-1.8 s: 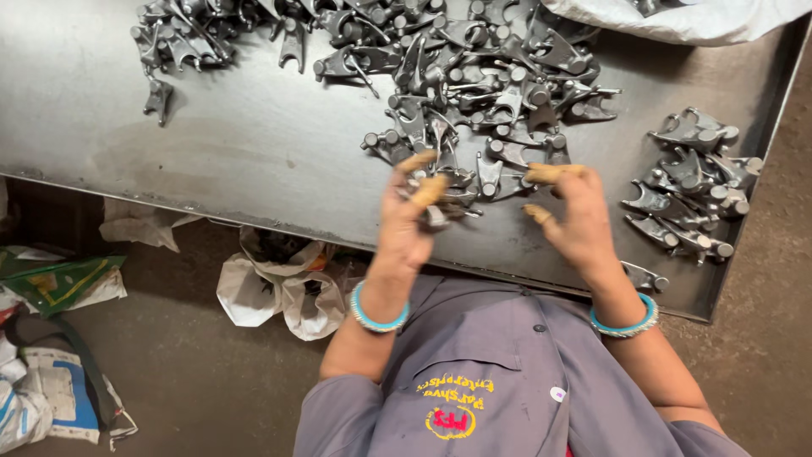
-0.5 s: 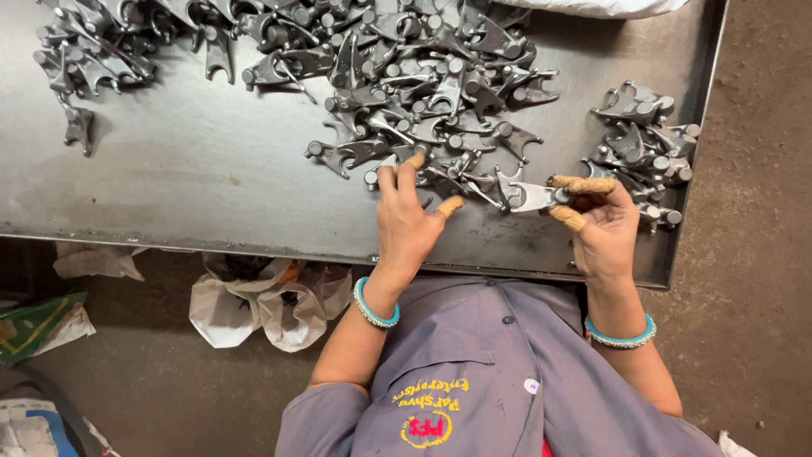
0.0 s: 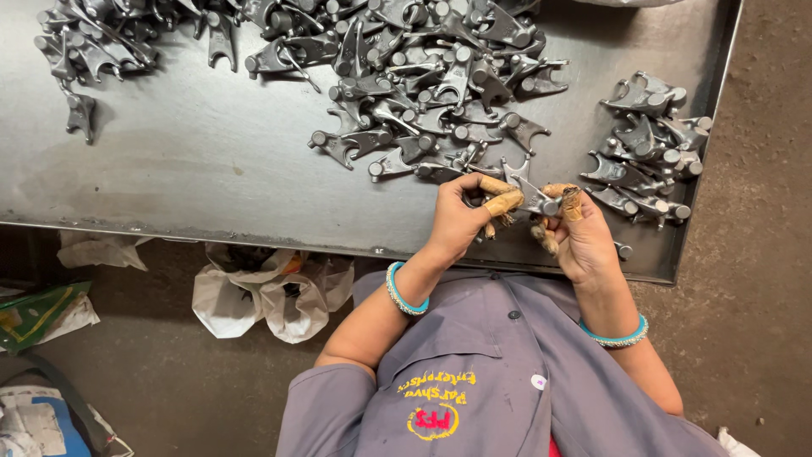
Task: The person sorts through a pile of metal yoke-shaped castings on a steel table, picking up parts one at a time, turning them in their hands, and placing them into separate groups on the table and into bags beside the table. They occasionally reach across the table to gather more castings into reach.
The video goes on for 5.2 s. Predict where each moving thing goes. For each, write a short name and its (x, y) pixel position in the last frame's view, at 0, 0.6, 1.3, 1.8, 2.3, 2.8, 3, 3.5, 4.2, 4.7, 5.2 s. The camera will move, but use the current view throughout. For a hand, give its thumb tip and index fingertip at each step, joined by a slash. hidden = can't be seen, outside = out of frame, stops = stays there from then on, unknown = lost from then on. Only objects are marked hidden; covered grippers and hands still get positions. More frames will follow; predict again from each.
metal yoke casting: (535, 201) (426, 202) (408, 126) (431, 137) (433, 132) (441, 147) (451, 158) (452, 159) (449, 159) (454, 168) (452, 166)
metal yoke casting: (515, 174) (515, 174) (533, 121) (491, 102) (437, 108) (450, 129) (459, 139) (462, 138) (447, 145) (451, 155) (448, 152)
metal yoke casting: hidden (471, 153) (471, 153) (482, 125) (494, 93) (530, 121) (532, 133) (546, 126) (472, 141) stops
metal yoke casting: hidden hidden hidden hidden hidden (493, 69) (493, 69) (493, 69) (497, 80) (520, 87) (549, 102)
left hand: (512, 200)/(511, 191) (439, 169)/(451, 165) (429, 124)/(417, 95) (431, 78)/(453, 78) (420, 60)/(462, 73) (439, 93)/(479, 110) (448, 102)/(488, 118) (452, 97)/(491, 119) (440, 92)/(485, 105) (445, 104)/(489, 116) (440, 102)/(487, 115)
right hand: (574, 196)/(552, 195) (498, 197)/(524, 160) (547, 132)/(541, 116) (521, 107)/(514, 78) (512, 83)/(495, 57) (534, 117)/(549, 64) (545, 129)/(559, 103) (577, 97)/(563, 103) (501, 78)/(514, 40) (509, 106)/(535, 77) (591, 89)/(571, 93)

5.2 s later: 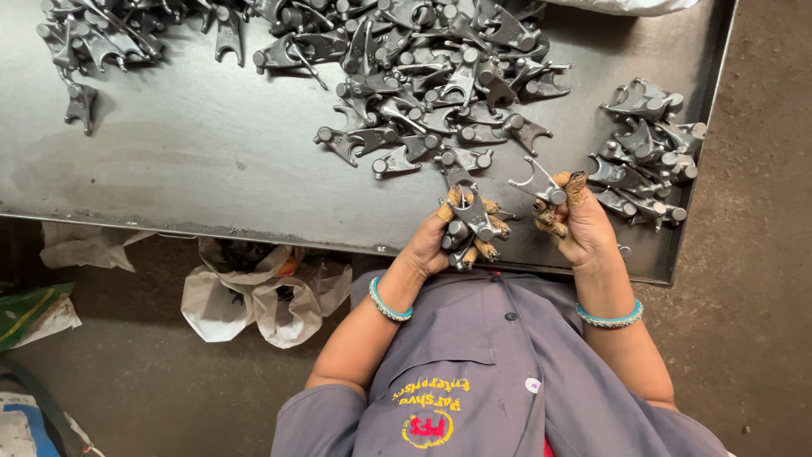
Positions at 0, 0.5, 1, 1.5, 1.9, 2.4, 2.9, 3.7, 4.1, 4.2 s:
metal yoke casting: (540, 185) (474, 214) (498, 182) hidden hidden hidden hidden hidden hidden hidden
metal yoke casting: (527, 131) (527, 131) (527, 131) (527, 131) (525, 113) (517, 150) (520, 174) (506, 178) (454, 189) (450, 190)
metal yoke casting: (473, 160) (473, 160) (473, 160) (473, 160) (473, 160) (473, 160) (473, 160) (473, 160) (500, 150) (498, 153)
metal yoke casting: hidden hidden (503, 226) (489, 208) stops
left hand: (449, 200)/(488, 206) (451, 196)/(491, 199) (476, 144)/(520, 145) outside (463, 128)/(452, 95) (467, 205)/(423, 124) (485, 182)/(473, 132) (472, 170)/(480, 164) (475, 181)/(470, 161) (479, 187)/(465, 153)
right hand: (576, 186)/(560, 184) (498, 238)/(505, 218) (561, 199)/(573, 183) (539, 164)/(545, 149) (514, 139)/(531, 98) (520, 156)/(534, 121) (547, 171)/(549, 133) (520, 193)/(517, 180) (509, 168)/(505, 146) (508, 174)/(510, 156)

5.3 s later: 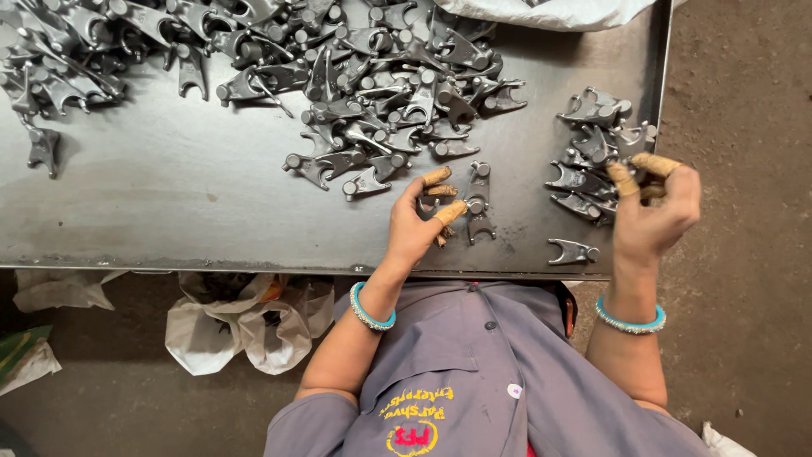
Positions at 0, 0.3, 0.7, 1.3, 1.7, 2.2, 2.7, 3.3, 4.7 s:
metal yoke casting: (429, 207) (422, 210) hidden hidden hidden (440, 246) (437, 252) (444, 255) hidden
metal yoke casting: (478, 180) (478, 180) (481, 177) (485, 170) (485, 170) (485, 170) (498, 179) (472, 219) (455, 242)
metal yoke casting: (478, 221) (478, 221) (478, 221) (478, 221) (478, 221) (478, 221) (478, 221) hidden (521, 210)
metal yoke casting: (453, 149) (453, 149) (453, 149) (499, 213) (496, 211) (451, 224) (455, 240) (462, 248) hidden
left hand: (462, 207)/(448, 172) (455, 211)/(440, 174) (458, 205)/(429, 146) (471, 213)/(476, 194) (475, 208)/(484, 215) (422, 192)/(460, 206) (430, 211)/(461, 216) (437, 211)/(474, 210) (458, 224)/(473, 204)
right hand: (605, 168)/(634, 167) (599, 162)/(620, 159) (459, 190)/(489, 162) (533, 209)/(534, 167) (524, 208)/(514, 192) (488, 214)/(503, 199) (493, 189)/(512, 171) (503, 223)/(496, 203) (547, 204)/(533, 207)

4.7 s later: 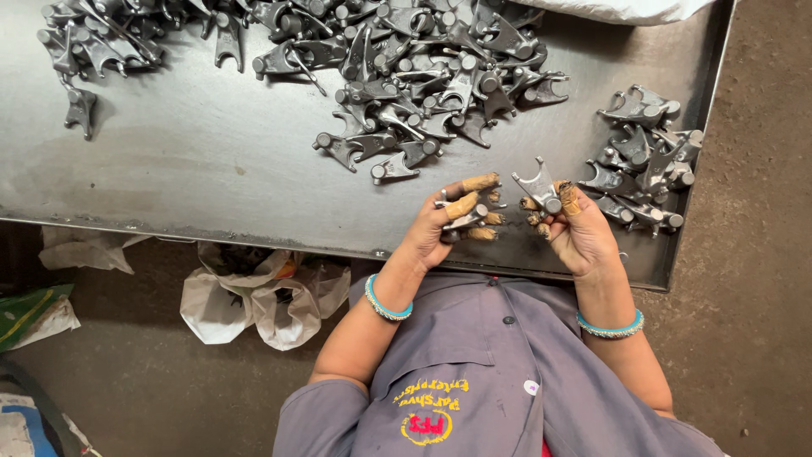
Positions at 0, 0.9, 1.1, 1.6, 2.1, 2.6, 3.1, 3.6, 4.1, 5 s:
metal yoke casting: (467, 218) (514, 180) (576, 63) hidden hidden hidden hidden hidden hidden hidden
metal yoke casting: (539, 190) (573, 193) (592, 202) (561, 196) (400, 240) (240, 294) (215, 361) hidden hidden hidden
metal yoke casting: (393, 169) (393, 169) (393, 169) (393, 169) (393, 169) (385, 178) (376, 186) (380, 203) (414, 205) (482, 208)
left hand: (471, 199)/(489, 181) (518, 144)/(536, 144) (580, 7)/outside (561, 160)/(563, 133) (388, 236)/(387, 234) (233, 285)/(234, 291) (209, 362)/(205, 367) (197, 291)/(175, 298) (322, 172)/(253, 76) (416, 205)/(380, 152)
right hand: (567, 188)/(551, 191) (605, 196)/(590, 195) (622, 205)/(604, 202) (592, 200)/(579, 197) (427, 230)/(429, 219) (375, 215)/(348, 199) (385, 204)/(364, 207) (381, 211)/(360, 213) (389, 217)/(363, 212) (497, 217)/(507, 187)

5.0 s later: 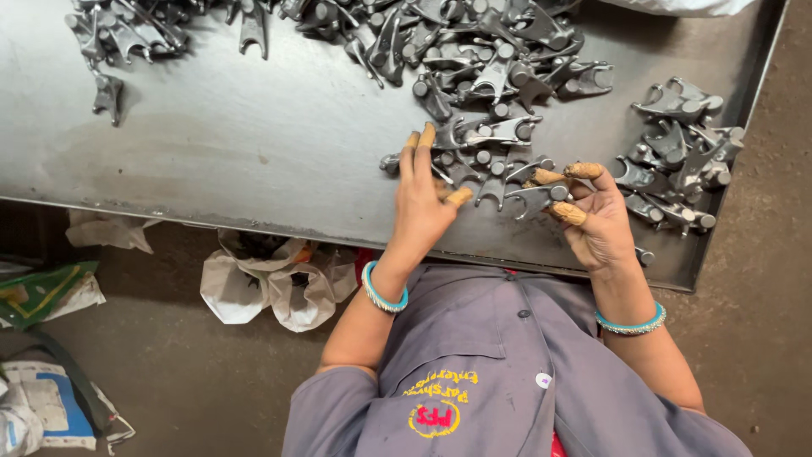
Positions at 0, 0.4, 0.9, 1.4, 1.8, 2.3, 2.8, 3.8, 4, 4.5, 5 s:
metal yoke casting: (538, 198) (537, 205) (534, 202) (483, 206) (492, 208) hidden hidden hidden hidden hidden hidden
metal yoke casting: (529, 170) (529, 170) (529, 170) (540, 184) (560, 202) (561, 211) (481, 230) (266, 329) hidden hidden hidden
metal yoke casting: hidden hidden hidden hidden hidden hidden (530, 201) (522, 187) (520, 185) (520, 216) (559, 205)
left hand: (467, 191)/(430, 128) (511, 194)/(515, 188) (508, 195)/(512, 195) (518, 210)/(501, 174) (520, 206)/(506, 171) (529, 213)/(531, 190) (465, 225)/(465, 218) (258, 336)/(266, 336) (260, 315)/(266, 321) (319, 232)/(352, 232) (499, 206)/(511, 210)
right hand: (562, 207)/(575, 172) (563, 211)/(565, 183) (550, 209)/(547, 202) (551, 198)/(560, 157) (569, 217)/(595, 191) (575, 228)/(609, 201) (561, 221)/(568, 189) unknown

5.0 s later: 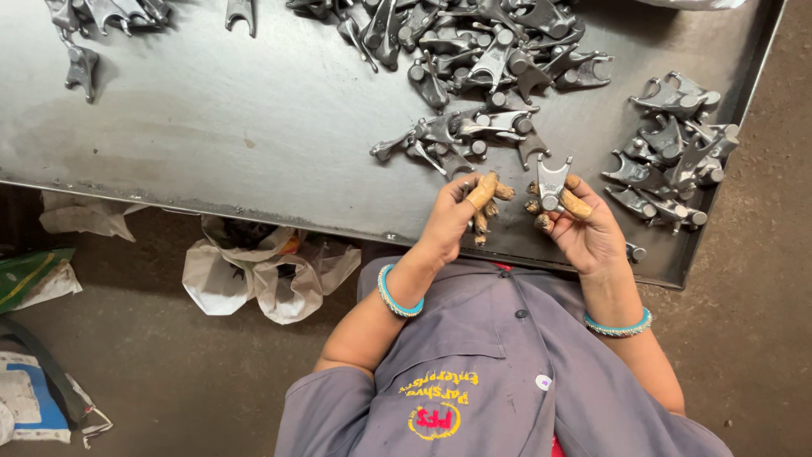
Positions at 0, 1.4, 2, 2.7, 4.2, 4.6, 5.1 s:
metal yoke casting: (551, 183) (420, 181) (481, 231) hidden hidden hidden hidden
metal yoke casting: (529, 141) (563, 183) (516, 202) (469, 216) (477, 227) (477, 219) (476, 244)
metal yoke casting: hidden (485, 159) (485, 159) (545, 196) (717, 126) (699, 111) (699, 111)
metal yoke casting: hidden hidden hidden (543, 160) (543, 160) (543, 160) (534, 204)
left hand: (490, 182)/(502, 188) (441, 189)/(427, 155) (481, 180)/(513, 191) (450, 166)/(496, 191) (472, 182)/(517, 202) (466, 176)/(512, 195) (471, 200)/(509, 227)
right hand: (571, 195)/(563, 177) (585, 182)/(580, 158) (549, 200)/(551, 183) (545, 205)/(550, 188) (692, 137)/(738, 133) (607, 148)/(630, 130) (537, 217)/(570, 177)

